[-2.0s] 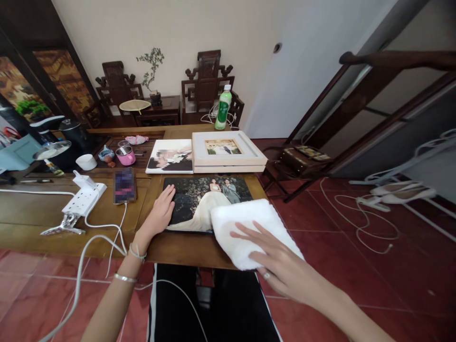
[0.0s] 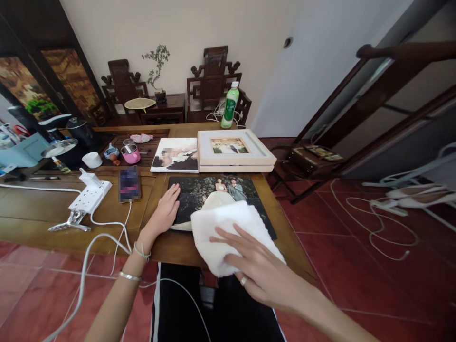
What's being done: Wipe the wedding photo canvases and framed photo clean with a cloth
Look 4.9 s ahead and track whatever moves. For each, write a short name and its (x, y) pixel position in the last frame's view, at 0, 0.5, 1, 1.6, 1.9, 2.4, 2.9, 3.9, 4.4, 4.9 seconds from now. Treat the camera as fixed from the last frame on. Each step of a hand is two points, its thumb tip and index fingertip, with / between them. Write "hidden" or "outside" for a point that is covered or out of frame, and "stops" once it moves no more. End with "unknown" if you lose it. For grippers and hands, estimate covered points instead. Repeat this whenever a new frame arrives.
white cleaning cloth: (234, 237) (215, 177) (223, 235) (205, 181) (216, 219) (229, 195) (204, 224) (212, 179) (261, 210) (254, 201)
right hand: (246, 272)/(226, 273) (212, 192)/(198, 187) (229, 270)/(205, 264) (198, 198)/(186, 189) (212, 251)/(194, 244) (219, 212)/(206, 203) (216, 258)/(194, 259) (213, 189)/(200, 186) (268, 237)/(255, 237) (264, 223)/(248, 219)

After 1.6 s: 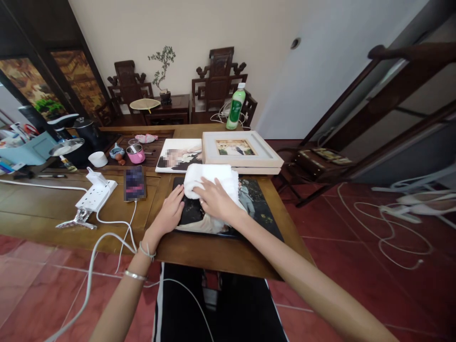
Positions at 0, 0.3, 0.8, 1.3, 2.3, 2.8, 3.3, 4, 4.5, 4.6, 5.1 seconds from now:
white cleaning cloth: (212, 182) (222, 221) (236, 197) (210, 225) (218, 180) (269, 213) (262, 203) (271, 225) (258, 200) (251, 189) (257, 201)
right hand: (204, 199)/(192, 190) (218, 252)/(200, 245) (225, 213)/(212, 205) (223, 260)/(199, 261) (219, 191)/(206, 187) (276, 241)/(262, 240) (272, 226)/(255, 222) (282, 255)/(266, 256) (265, 221)/(247, 216) (257, 206)/(240, 200) (261, 225)/(247, 224)

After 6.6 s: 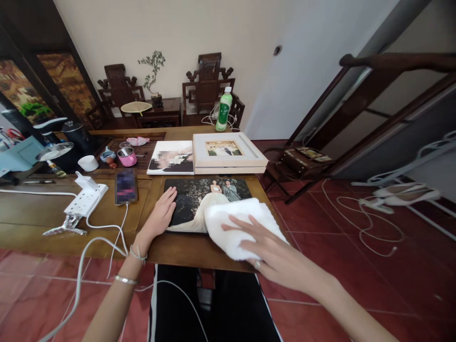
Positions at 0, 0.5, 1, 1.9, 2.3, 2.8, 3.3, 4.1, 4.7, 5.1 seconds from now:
white cleaning cloth: (243, 228) (223, 184) (233, 240) (220, 214) (215, 216) (204, 183) (213, 233) (199, 225) (193, 181) (203, 181)
right hand: (258, 258)/(239, 261) (217, 201)/(208, 197) (236, 271)/(220, 274) (219, 238)/(201, 235) (214, 241)/(195, 236) (193, 198)/(185, 192) (213, 264)/(195, 261) (203, 256)/(185, 256) (180, 187)/(175, 183) (194, 191)/(187, 185)

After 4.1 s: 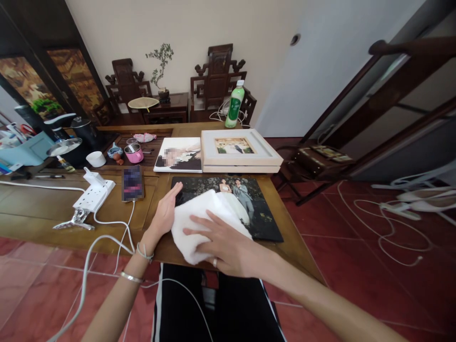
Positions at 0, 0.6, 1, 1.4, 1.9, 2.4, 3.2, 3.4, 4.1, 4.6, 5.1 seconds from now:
white cleaning cloth: (207, 225) (201, 179) (212, 179) (254, 185) (277, 235) (255, 192) (270, 246) (259, 222) (243, 196) (237, 214) (224, 183)
left hand: (174, 195)/(183, 185) (183, 198)/(187, 190) (183, 199)/(187, 192) (183, 199)/(188, 190) (184, 199)/(189, 190) (184, 199)/(188, 191) (184, 198)/(188, 191) (184, 198)/(188, 191) (183, 199)/(187, 191) stops
right hand: (211, 258)/(192, 257) (188, 185)/(183, 181) (202, 190)/(194, 183) (249, 190)/(243, 182) (280, 265)/(274, 271) (259, 210)/(248, 204) (278, 282)/(270, 290) (264, 251)/(252, 253) (240, 217)/(231, 218) (236, 238)/(224, 236) (213, 196)/(207, 193)

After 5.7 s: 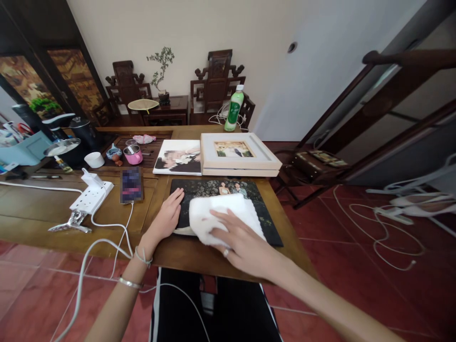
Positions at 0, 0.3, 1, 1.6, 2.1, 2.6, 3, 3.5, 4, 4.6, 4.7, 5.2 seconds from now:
white cleaning cloth: (226, 220) (210, 183) (222, 238) (217, 195) (219, 225) (197, 184) (223, 189) (254, 192) (267, 239) (256, 193) (260, 206) (261, 218)
right hand: (222, 244)/(207, 240) (197, 194)/(192, 191) (226, 273)/(206, 272) (202, 211)/(193, 203) (224, 254)/(209, 254) (183, 184)/(179, 183) (213, 191)/(209, 189) (248, 203)/(243, 202) (280, 270)/(277, 276) (250, 210)/(244, 209) (259, 230)/(254, 233) (265, 242)/(254, 236)

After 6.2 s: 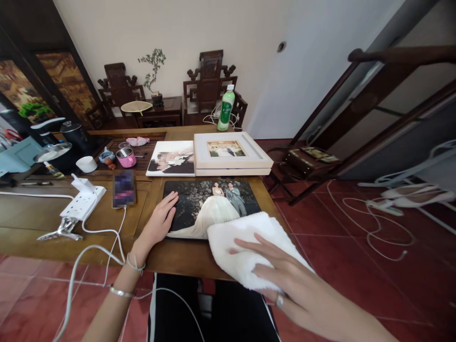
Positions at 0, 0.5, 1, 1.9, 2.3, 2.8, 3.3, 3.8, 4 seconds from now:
white cleaning cloth: (256, 250) (230, 185) (235, 233) (216, 196) (223, 245) (205, 185) (211, 222) (220, 203) (214, 196)
right hand: (266, 286)/(257, 292) (222, 192)/(215, 186) (237, 265)/(222, 265) (205, 215)/(195, 208) (219, 276)/(204, 273) (194, 198)/(186, 195) (208, 252)/(190, 249) (214, 220)/(202, 217) (200, 212)/(191, 206)

